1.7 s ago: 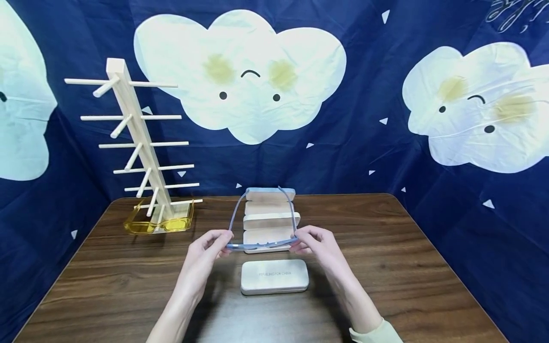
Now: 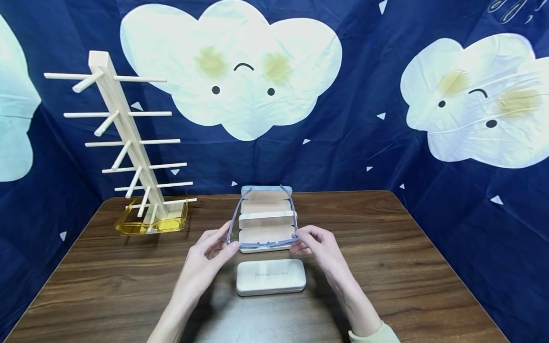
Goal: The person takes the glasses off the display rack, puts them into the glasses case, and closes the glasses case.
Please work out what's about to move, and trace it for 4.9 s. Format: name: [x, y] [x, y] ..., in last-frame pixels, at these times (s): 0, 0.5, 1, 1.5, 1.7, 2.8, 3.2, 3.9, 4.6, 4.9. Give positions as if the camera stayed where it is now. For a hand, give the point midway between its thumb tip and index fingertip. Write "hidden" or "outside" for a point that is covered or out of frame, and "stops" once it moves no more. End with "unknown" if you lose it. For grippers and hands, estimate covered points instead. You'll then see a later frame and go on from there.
left hand: [228, 233] [227, 233] [227, 233] [228, 234] [228, 235] [228, 238] [228, 238] [227, 239] [228, 243] [228, 244]

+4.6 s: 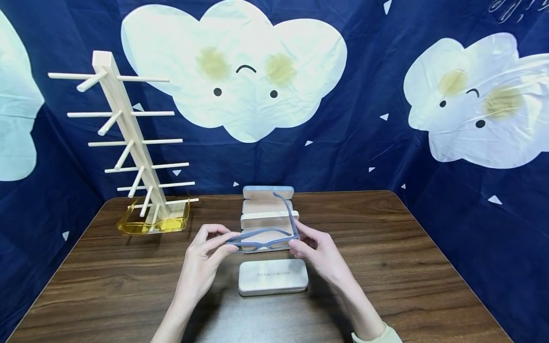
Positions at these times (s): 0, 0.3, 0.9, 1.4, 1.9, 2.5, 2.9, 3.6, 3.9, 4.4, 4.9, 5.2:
blue-framed sunglasses: [263, 244] [263, 245] [263, 245] [264, 245] [264, 245] [265, 246] [265, 245] [269, 240] [271, 234] stops
left hand: [230, 242] [230, 244] [229, 244] [230, 244] [230, 244] [230, 247] [230, 244] [236, 236] [238, 232] [239, 233] stops
right hand: [283, 231] [283, 231] [280, 235] [279, 238] [279, 241] [281, 241] [282, 242] [285, 240] [284, 235] stops

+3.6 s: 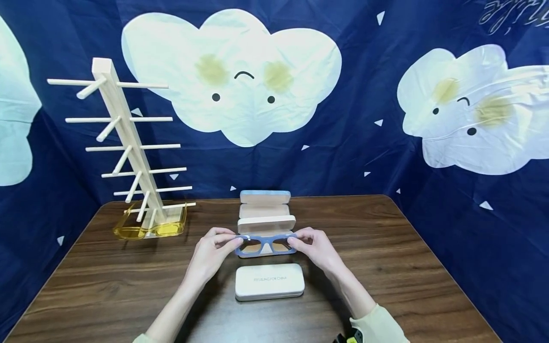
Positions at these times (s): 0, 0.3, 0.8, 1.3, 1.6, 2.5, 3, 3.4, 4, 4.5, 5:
left hand: [233, 240] [235, 236] [236, 237] [237, 240] [238, 240] [236, 242] [236, 242] [236, 240] [233, 238] [229, 229] [230, 230]
right hand: [282, 244] [281, 240] [281, 237] [282, 237] [281, 238] [282, 238] [283, 237] [283, 236] [284, 233] [285, 225] [282, 221]

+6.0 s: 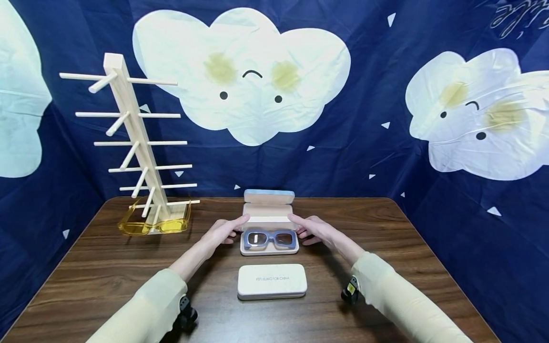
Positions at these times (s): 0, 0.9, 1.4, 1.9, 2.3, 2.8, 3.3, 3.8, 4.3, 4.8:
left hand: [238, 224] [240, 228] [242, 230] [240, 231] [238, 232] [239, 237] [239, 242] [239, 243] [232, 230] [210, 225]
right hand: [285, 225] [284, 226] [285, 231] [285, 233] [284, 234] [283, 241] [282, 244] [282, 245] [285, 227] [275, 209]

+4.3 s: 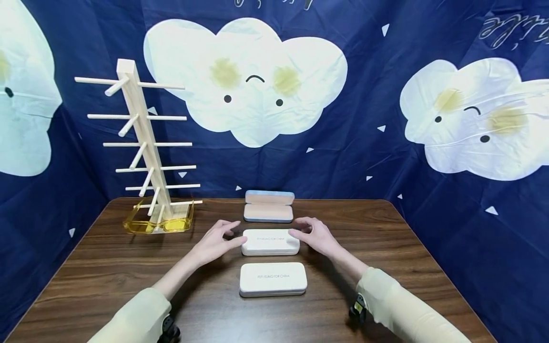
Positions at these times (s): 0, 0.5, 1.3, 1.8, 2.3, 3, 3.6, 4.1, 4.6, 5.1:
yellow translucent glasses: [159, 225] [159, 225] [159, 225] [159, 225] [159, 225] [159, 225] [158, 226] [157, 227] [155, 230] [159, 237]
left hand: [234, 229] [213, 224] [167, 231] [131, 225] [108, 216] [109, 213] [118, 220] [117, 223] [114, 227] [113, 237]
right hand: [285, 227] [275, 209] [238, 207] [219, 208] [203, 212] [186, 218] [179, 224] [178, 224] [179, 224] [182, 230]

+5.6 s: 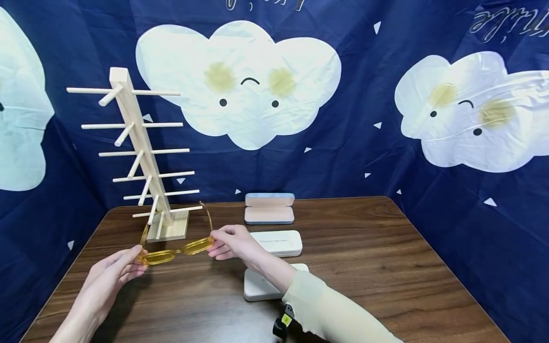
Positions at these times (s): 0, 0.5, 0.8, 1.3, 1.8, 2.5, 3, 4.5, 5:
yellow translucent glasses: [178, 252] [211, 245] [228, 243] [257, 239] [268, 244] [270, 249] stops
left hand: [133, 252] [171, 241] [192, 235] [218, 230] [228, 233] [230, 240] [230, 238] [242, 240] [244, 243]
right hand: [200, 238] [232, 233] [250, 232] [276, 231] [288, 235] [291, 241] [292, 242] [293, 238] [293, 235]

